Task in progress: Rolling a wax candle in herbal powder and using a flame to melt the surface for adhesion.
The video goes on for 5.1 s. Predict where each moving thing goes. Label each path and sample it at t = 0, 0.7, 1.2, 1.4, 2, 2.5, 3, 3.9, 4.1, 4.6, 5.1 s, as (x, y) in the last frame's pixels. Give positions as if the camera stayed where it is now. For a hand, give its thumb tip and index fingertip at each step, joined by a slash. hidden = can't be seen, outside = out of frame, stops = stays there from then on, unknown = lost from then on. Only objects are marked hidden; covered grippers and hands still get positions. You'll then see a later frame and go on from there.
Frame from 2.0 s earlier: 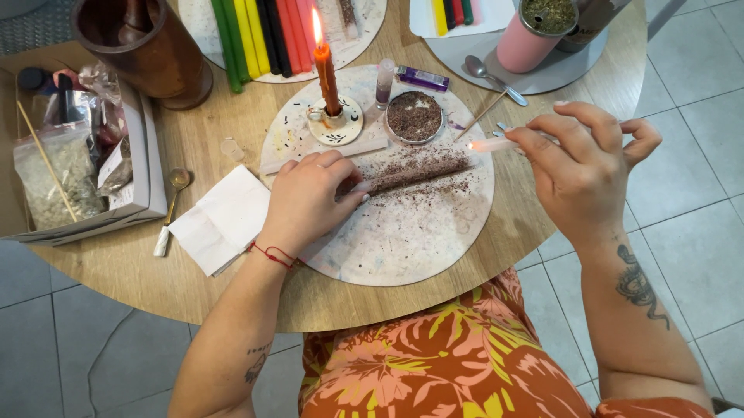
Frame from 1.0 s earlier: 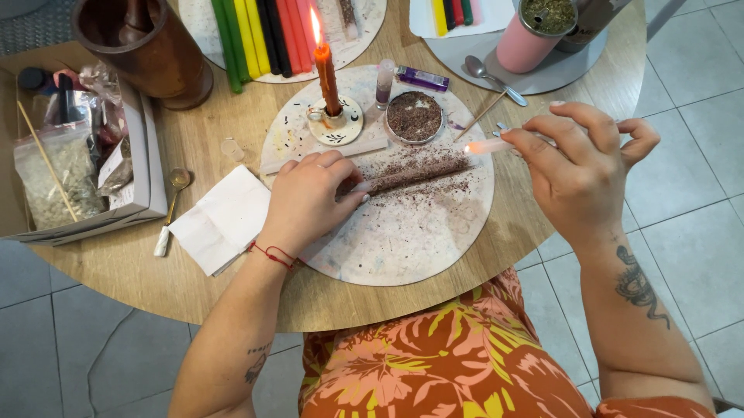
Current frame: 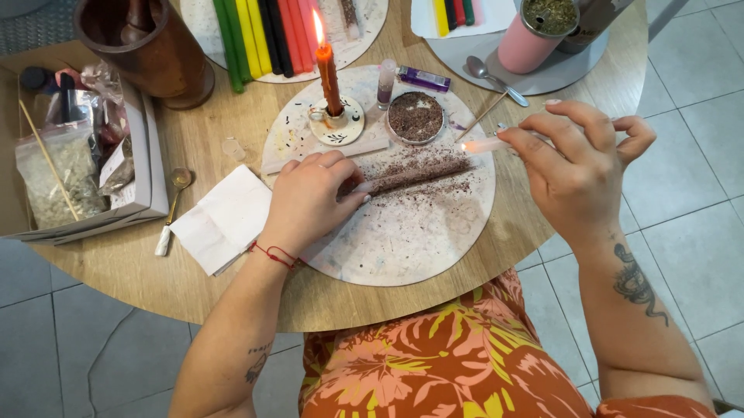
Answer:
short white candle: (491, 144) (489, 146) (486, 146) (486, 146) (482, 146) (479, 147) stops
right hand: (522, 122)/(506, 136) (520, 122)/(504, 138) (516, 123)/(503, 138) (518, 122)/(501, 136) (517, 121)/(495, 135) (512, 121)/(491, 137) stops

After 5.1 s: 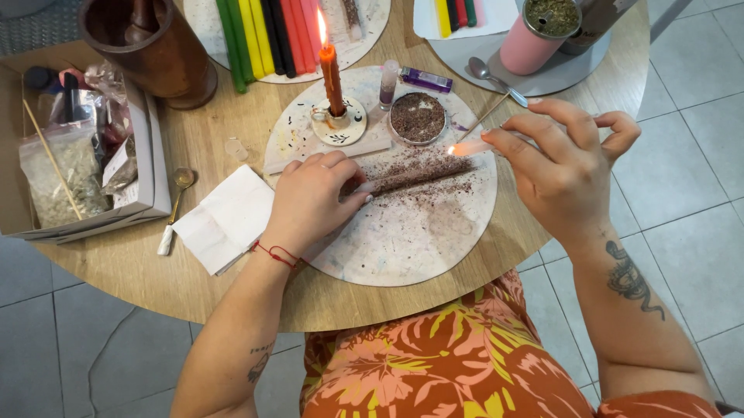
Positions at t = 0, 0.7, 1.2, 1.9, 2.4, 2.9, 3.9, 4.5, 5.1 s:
short white candle: (477, 146) (475, 148) (467, 149) (466, 148) (467, 147) (469, 149) (462, 149) stops
right hand: (511, 120)/(488, 137) (510, 122)/(485, 136) (499, 120)/(478, 139) (501, 121)/(477, 136) (502, 119)/(478, 135) (502, 122)/(480, 138) (500, 120)/(474, 137) stops

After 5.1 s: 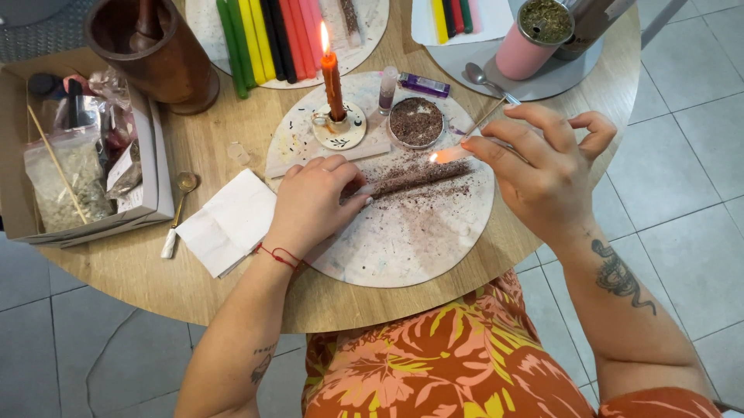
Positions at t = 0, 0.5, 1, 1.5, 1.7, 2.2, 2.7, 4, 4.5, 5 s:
short white candle: (456, 153) (454, 151) (454, 152) (455, 152) (454, 152) (451, 152) (451, 149) (441, 150) stops
right hand: (493, 125)/(467, 142) (493, 123)/(466, 141) (489, 124)/(466, 139) (496, 124)/(466, 140) (490, 124)/(465, 140) (486, 125)/(464, 139) (484, 121)/(464, 138) (471, 125)/(452, 138) stops

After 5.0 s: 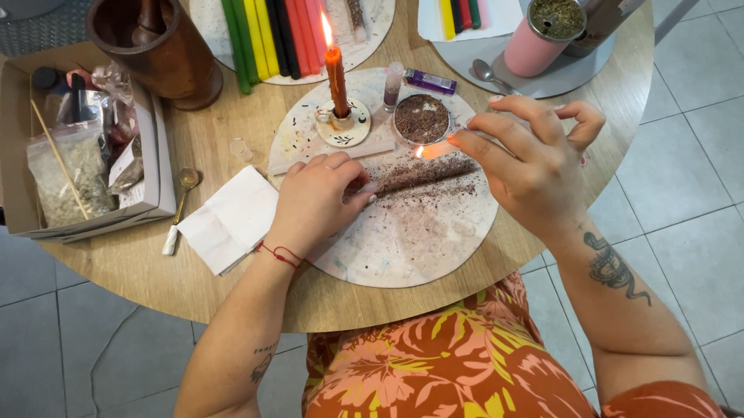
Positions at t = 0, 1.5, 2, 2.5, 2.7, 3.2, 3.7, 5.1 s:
short white candle: (443, 149) (438, 150) (435, 150) (434, 151) (434, 151) (430, 151) stops
right hand: (477, 122)/(455, 134) (476, 124)/(451, 137) (479, 125)/(448, 138) (482, 123)/(446, 139) (477, 124)/(445, 139) (470, 122)/(443, 140) (464, 126)/(440, 139) (461, 122)/(438, 137)

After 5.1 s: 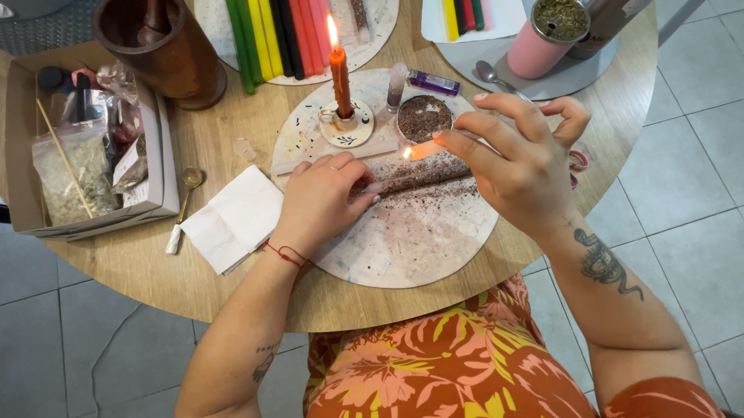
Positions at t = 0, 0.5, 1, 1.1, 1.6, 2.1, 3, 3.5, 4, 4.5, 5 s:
short white candle: (429, 149) (425, 148) (423, 149) (423, 149) (420, 150) (417, 149) (411, 151) (410, 150) (407, 151) stops
right hand: (465, 122)/(441, 137) (464, 121)/(440, 137) (462, 123)/(437, 138) (465, 121)/(438, 136) (457, 123)/(433, 138) (455, 123)/(431, 137) (453, 124)/(427, 139) (455, 123)/(424, 137) (452, 122)/(422, 137) stops

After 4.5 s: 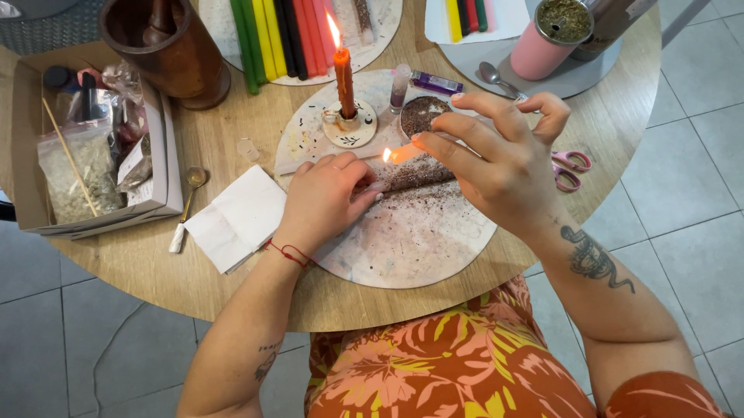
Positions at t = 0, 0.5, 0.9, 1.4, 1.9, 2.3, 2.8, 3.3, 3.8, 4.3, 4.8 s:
short white candle: (408, 152) (407, 152) (407, 152) (404, 152) (413, 150) (418, 149) (438, 142) (453, 138) (464, 139) (526, 223) (525, 108)
right hand: (453, 123)/(424, 139) (451, 123)/(424, 139) (456, 123)/(423, 139) (451, 123)/(419, 140) (464, 121)/(430, 137) (462, 120)/(432, 137) (477, 115)/(452, 129) (488, 112)/(466, 126) (503, 111)/(475, 125) (526, 229)/(518, 207) (529, 120)/(536, 102)

